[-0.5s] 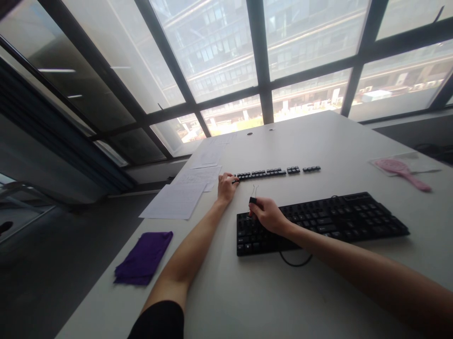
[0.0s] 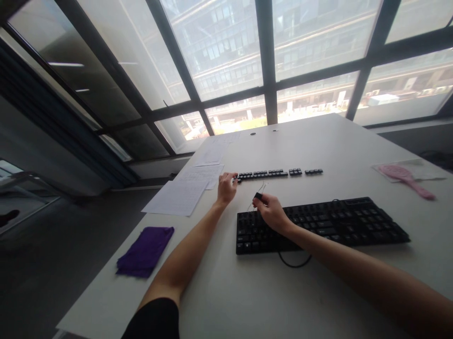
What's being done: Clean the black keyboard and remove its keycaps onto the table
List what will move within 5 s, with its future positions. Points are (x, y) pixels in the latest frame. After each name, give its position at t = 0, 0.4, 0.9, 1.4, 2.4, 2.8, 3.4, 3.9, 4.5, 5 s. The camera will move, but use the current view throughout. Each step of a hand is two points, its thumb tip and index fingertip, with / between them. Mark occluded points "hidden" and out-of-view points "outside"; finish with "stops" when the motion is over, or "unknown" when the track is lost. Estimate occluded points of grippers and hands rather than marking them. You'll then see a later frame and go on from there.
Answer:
wire keycap puller with black handle: (258, 196) (254, 204) (254, 203) (250, 216) (255, 208) (254, 204) (260, 195) stops
black keycap: hidden hidden hidden hidden hidden (250, 217) (241, 195) (245, 190) (240, 181) (239, 180)
left hand: (237, 180)/(239, 176) (245, 212)/(252, 211) (246, 220)/(254, 218) (250, 226)/(254, 225) (254, 222)/(255, 221) (253, 219)/(251, 212) (243, 194)/(242, 192) (244, 190)/(246, 189) (242, 183)/(243, 181) (242, 182)/(242, 178)
right hand: (253, 200)/(253, 207) (252, 209)/(254, 215) (253, 209)/(255, 214) (252, 221)/(253, 226) (254, 214)/(255, 219) (254, 208)/(254, 213) (256, 199)/(258, 203) stops

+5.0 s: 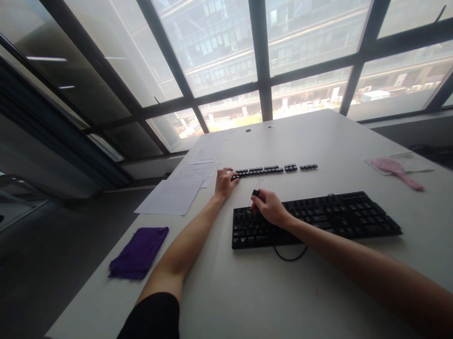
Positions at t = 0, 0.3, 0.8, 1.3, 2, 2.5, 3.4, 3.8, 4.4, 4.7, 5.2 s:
wire keycap puller with black handle: (256, 193) (256, 193) (255, 194) (256, 193) (260, 189) (253, 200) (255, 207) (258, 202) (263, 192) stops
black keycap: hidden hidden hidden hidden hidden hidden hidden hidden (256, 207) (242, 189) (240, 178)
left hand: (238, 179)/(238, 175) (234, 179)/(227, 171) (237, 180)/(227, 170) (235, 179)/(226, 171) (233, 178)/(228, 174) (247, 217)/(251, 218) (258, 220)/(255, 222) (257, 216)/(258, 213) (253, 209)/(255, 206) (244, 188)/(243, 187) (243, 179)/(244, 178)
right hand: (251, 197)/(253, 202) (251, 197)/(253, 202) (251, 197)/(253, 202) (251, 198)/(253, 203) (255, 193)/(257, 198) (253, 204)/(257, 210) (256, 211)/(260, 218) (259, 206)/(260, 212) (260, 195)/(261, 199) (260, 194)/(260, 196) (259, 197)/(260, 201)

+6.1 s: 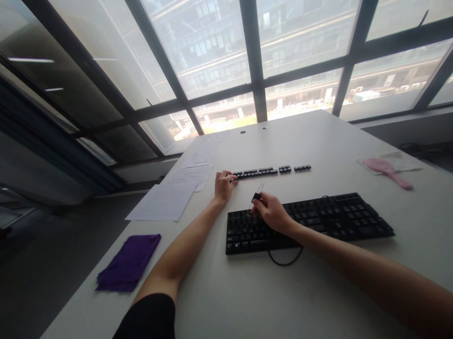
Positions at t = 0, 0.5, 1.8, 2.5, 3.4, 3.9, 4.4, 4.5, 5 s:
wire keycap puller with black handle: (257, 196) (257, 197) (263, 191) (252, 213) (260, 200) (266, 192) stops
black keycap: hidden hidden hidden hidden (254, 213) (239, 188) (239, 181) stops
left hand: (236, 181)/(238, 178) (236, 181)/(236, 180) (241, 197)/(247, 194) (251, 223)/(256, 223) (257, 217)/(257, 208) (241, 190)/(241, 187) (242, 181)/(242, 179) (241, 181)/(241, 179) (240, 181)/(239, 176)
right hand: (252, 201)/(254, 205) (252, 201)/(254, 206) (259, 194)/(261, 200) (255, 219)/(256, 225) (258, 202)/(258, 207) (261, 193)/(262, 198) (260, 196)/(260, 199) (260, 196)/(260, 200) (259, 197)/(260, 203)

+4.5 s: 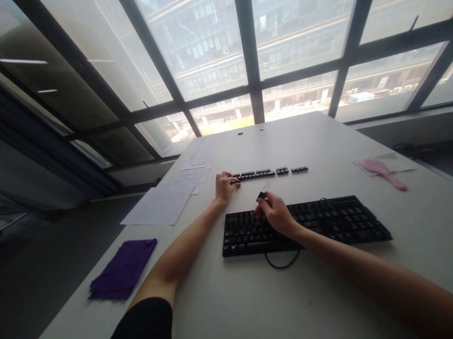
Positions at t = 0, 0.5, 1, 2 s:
wire keycap puller with black handle: (262, 196) (261, 197) (263, 195) (260, 212)
left hand: (239, 183)/(239, 181) (238, 183)/(237, 178) (244, 186)/(247, 186) (259, 225)/(260, 224)
right hand: (258, 199)/(258, 202) (257, 200)/(258, 205) (260, 199)/(262, 205) (262, 215)/(262, 221)

